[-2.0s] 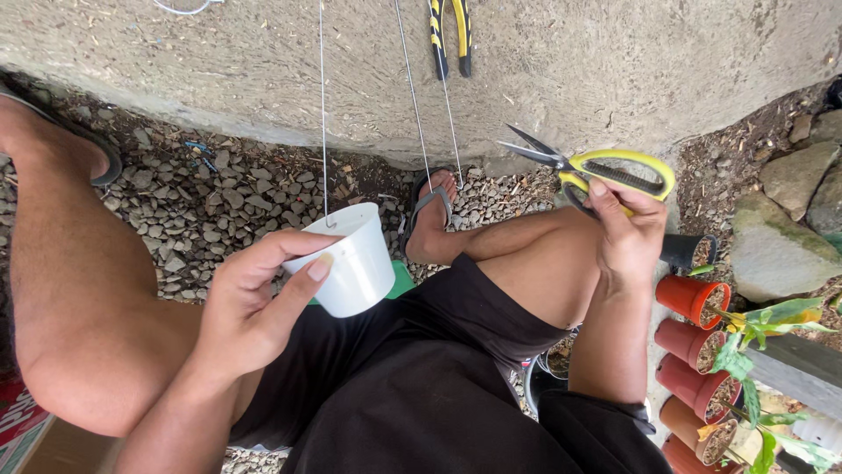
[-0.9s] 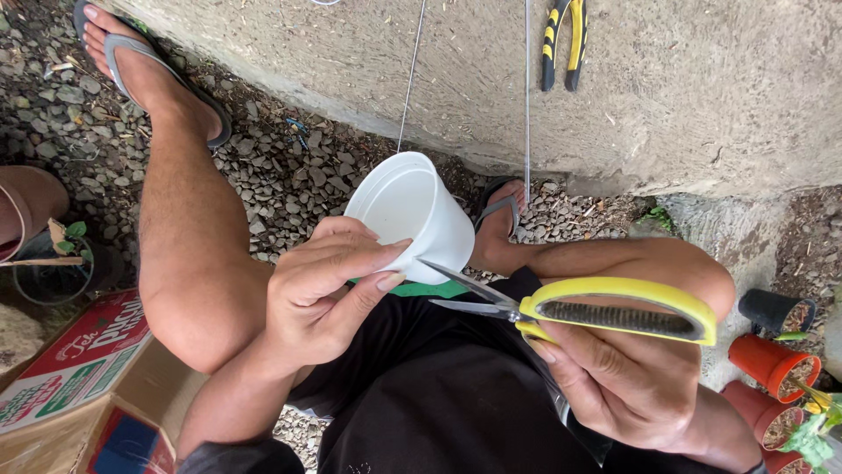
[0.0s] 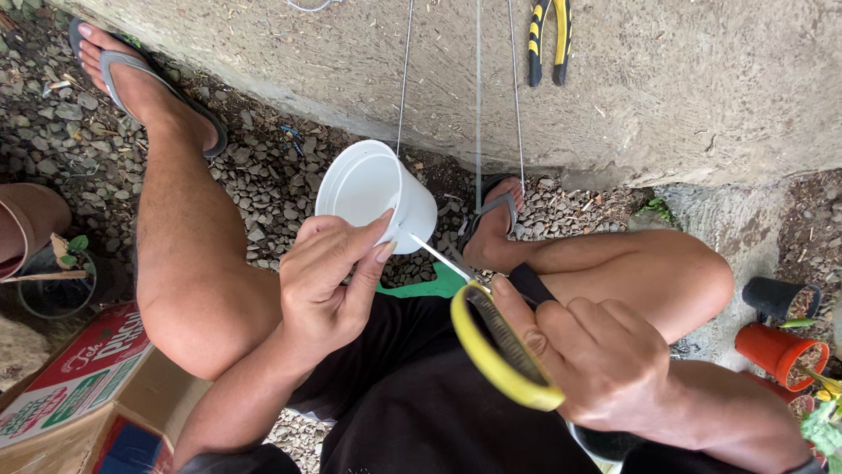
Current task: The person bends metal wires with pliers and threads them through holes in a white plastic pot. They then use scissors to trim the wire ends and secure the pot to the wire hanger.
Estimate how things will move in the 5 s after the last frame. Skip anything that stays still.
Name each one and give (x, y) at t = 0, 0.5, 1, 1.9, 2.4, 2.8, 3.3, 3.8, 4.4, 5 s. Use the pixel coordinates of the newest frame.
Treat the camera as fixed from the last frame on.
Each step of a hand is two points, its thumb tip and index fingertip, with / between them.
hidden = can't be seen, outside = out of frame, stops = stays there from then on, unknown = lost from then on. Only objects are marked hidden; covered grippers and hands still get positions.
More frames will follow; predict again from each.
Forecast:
white plastic pot: (378, 199) (364, 184) (372, 190) (419, 238) (319, 284) (305, 258) (353, 129) (357, 118) (461, 244) (484, 235)
yellow-handled scissors: (484, 316) (482, 233) (447, 249) (688, 106) (663, 53) (639, 49) (619, 113) stops
three-pronged wire hanger: (479, 105) (479, 105) (479, 105) (479, 105) (479, 105) (479, 105) (479, 105) (487, 81) (530, 113) (495, 142)
left hand: (390, 246)/(389, 216) (391, 232)/(391, 204) (390, 227)/(391, 198) (370, 257)/(380, 237) (284, 208)/(297, 222) (284, 169)/(288, 202) (286, 160)/(306, 123) (287, 169)/(303, 140) (443, 228)/(445, 228) (476, 232)/(481, 226)
right hand: (532, 326)/(509, 287) (501, 286)/(496, 250) (513, 270)/(491, 236) (673, 156)/(661, 137) (656, 51)/(641, 59) (627, 49)/(621, 49) (604, 97)/(612, 83) (491, 179)/(483, 172) (503, 210)/(488, 198) (488, 220)/(477, 199)

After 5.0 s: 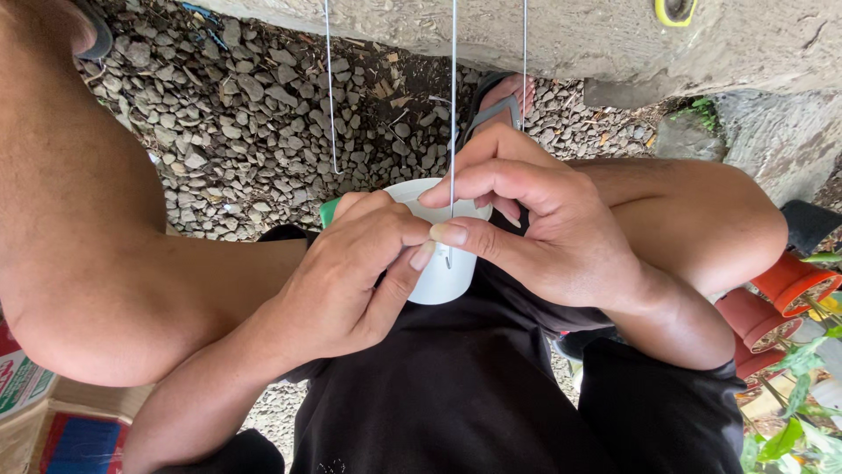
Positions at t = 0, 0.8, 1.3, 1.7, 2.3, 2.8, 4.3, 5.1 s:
white plastic pot: (441, 257) (433, 254) (415, 262) (411, 280) (427, 349) (409, 341) (457, 327) (456, 339)
three-pronged wire hanger: (454, 125) (428, 120) (424, 128) (418, 136) (689, 372) (523, 300) (599, 267) (605, 285)
left hand: (429, 251)/(437, 243) (432, 254)/(440, 242) (416, 259)/(405, 254) (395, 265)/(389, 256) (380, 324)/(384, 306) (349, 316)/(357, 302) (400, 300)/(408, 289) (408, 323)/(403, 311)
right hand: (446, 236)/(431, 203) (440, 225)/(429, 195) (511, 144)/(532, 100) (504, 143)/(496, 128) (542, 283)/(530, 267) (473, 324)/(473, 316) (521, 305)/(526, 301) (509, 312)/(492, 299)

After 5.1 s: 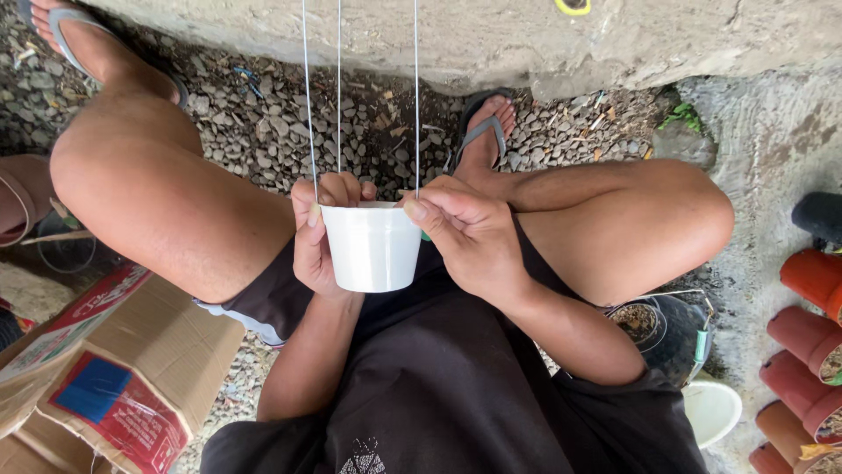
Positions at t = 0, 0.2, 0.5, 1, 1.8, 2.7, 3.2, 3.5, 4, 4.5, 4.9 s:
white plastic pot: (374, 245) (371, 235) (348, 245) (348, 244) (334, 268) (331, 258) (332, 254) (331, 249) (363, 233) (348, 206) (181, 43)
three-pronged wire hanger: (417, 100) (409, 86) (346, 116) (321, 129) (376, 144) (368, 133) (367, 128) (367, 123) (379, 98) (393, 30) outside
left hand: (320, 215)/(323, 213) (314, 204)/(329, 193) (338, 228)/(333, 195) (332, 226)/(338, 200) (258, 236)/(365, 225) (257, 221)/(370, 209) (256, 219)/(367, 204) (258, 214)/(371, 200) (301, 202)/(380, 196) (263, 206)/(369, 147) (65, 160)/outside
right hand: (412, 207)/(402, 204) (403, 200)/(402, 200) (348, 213)/(351, 210) (437, 144)/(451, 123) (365, 224)/(352, 204) (357, 232)/(337, 213) (360, 227)/(338, 207) (361, 224)/(346, 211) (376, 211)/(372, 201) (369, 240)/(370, 186) (245, 162)/outside

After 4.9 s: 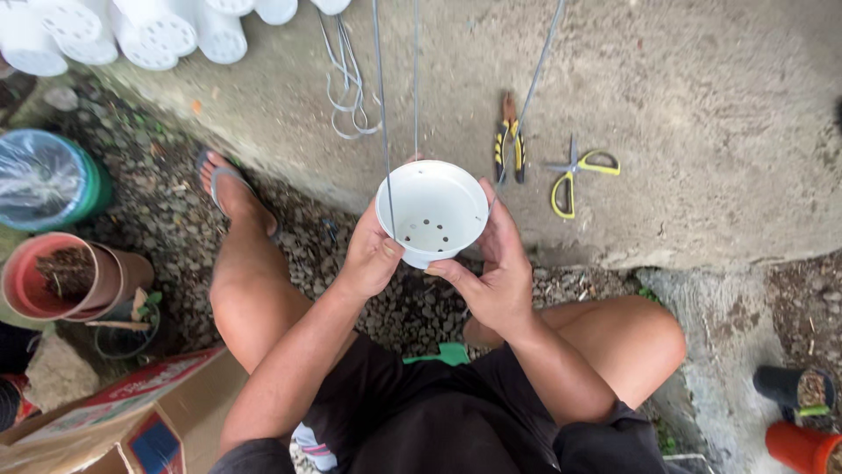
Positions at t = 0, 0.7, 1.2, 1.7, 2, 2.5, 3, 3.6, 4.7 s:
white plastic pot: (432, 212) (403, 201) (404, 217) (395, 259) (393, 277) (380, 294) (386, 292) (406, 305) (397, 281)
three-pronged wire hanger: (383, 118) (321, 77) (341, 101) (388, 133) (397, 157) (402, 185) (412, 189) (341, 199) (341, 199)
left hand: (391, 248)/(414, 166) (360, 242)/(371, 151) (376, 243)/(377, 185) (363, 259)/(371, 222) (356, 272)/(375, 239) (328, 274)/(378, 252) (367, 284)/(374, 257) (410, 352)/(392, 267) (389, 304)/(380, 265)
right hand: (433, 269)/(486, 189) (404, 256)/(465, 172) (410, 264)/(454, 193) (406, 289)/(434, 230) (426, 276)/(426, 243) (428, 260)/(414, 258) (436, 247)/(428, 249) (460, 254)/(459, 239) (392, 315)/(418, 247)

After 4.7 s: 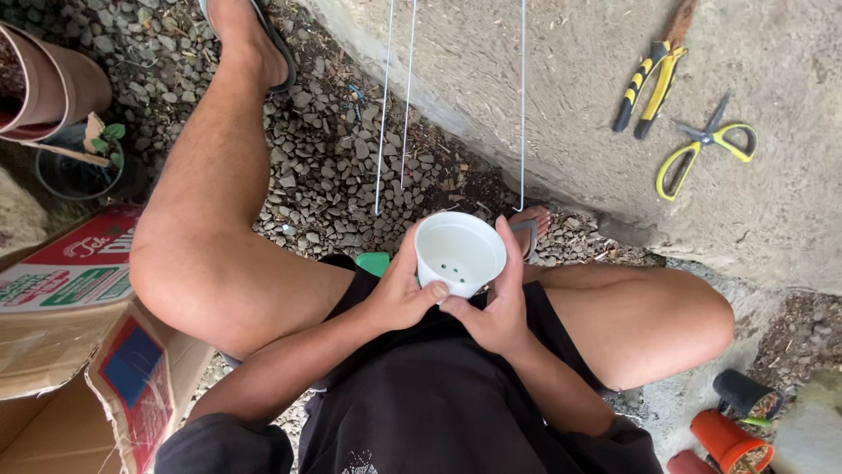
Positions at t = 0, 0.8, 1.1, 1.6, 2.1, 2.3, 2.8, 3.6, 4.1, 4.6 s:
white plastic pot: (459, 254) (422, 240) (401, 237) (405, 233) (407, 234) (407, 235) (410, 232) (408, 246) (406, 254) (406, 255)
three-pronged wire hanger: (408, 95) (352, 122) (366, 120) (372, 130) (374, 131) (376, 132) (381, 130) (383, 141) stops
left hand: (445, 285)/(435, 217) (340, 209)/(374, 188) (355, 214)/(385, 195) (365, 221)/(386, 199) (367, 222)/(389, 199) (366, 222)/(390, 199) (370, 220)/(393, 198) (372, 241)/(389, 236) (373, 250)/(384, 244) (369, 252)/(384, 243)
right hand: (445, 298)/(500, 221) (421, 258)/(452, 197) (398, 254)/(425, 191) (392, 262)/(432, 187) (393, 262)/(434, 188) (394, 264)/(435, 188) (395, 262)/(439, 186) (397, 277)/(429, 203) stops

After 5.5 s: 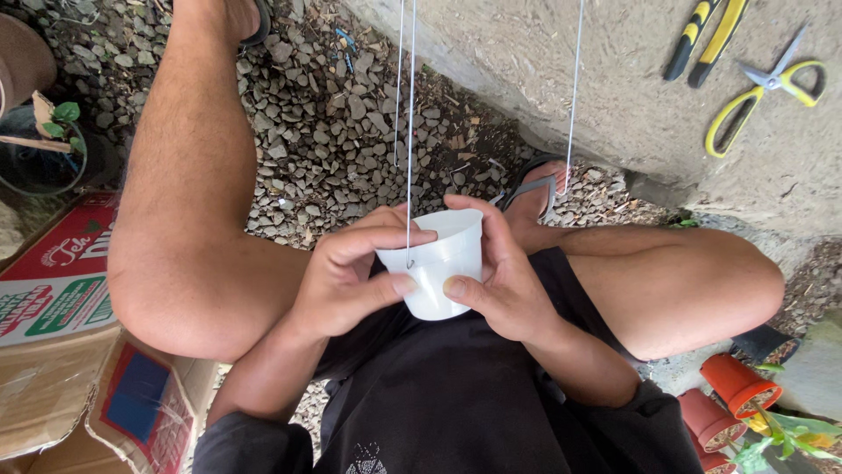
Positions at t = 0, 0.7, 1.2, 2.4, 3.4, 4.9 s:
white plastic pot: (435, 265) (414, 261) (416, 292) (445, 299) (430, 284) (424, 273)
three-pronged wire hanger: (410, 132) (430, 114) (424, 124) (466, 143) (457, 146) (468, 160)
left hand: (413, 281)/(421, 246) (420, 281)/(409, 251) (416, 286)/(418, 265) (452, 309)/(455, 283) (451, 313)/(438, 288) (452, 319)/(437, 299)
right hand: (448, 284)/(453, 200) (405, 246)/(416, 235) (410, 263)/(422, 252) (452, 281)/(459, 270) (442, 284)/(454, 273) (448, 300)/(459, 277)

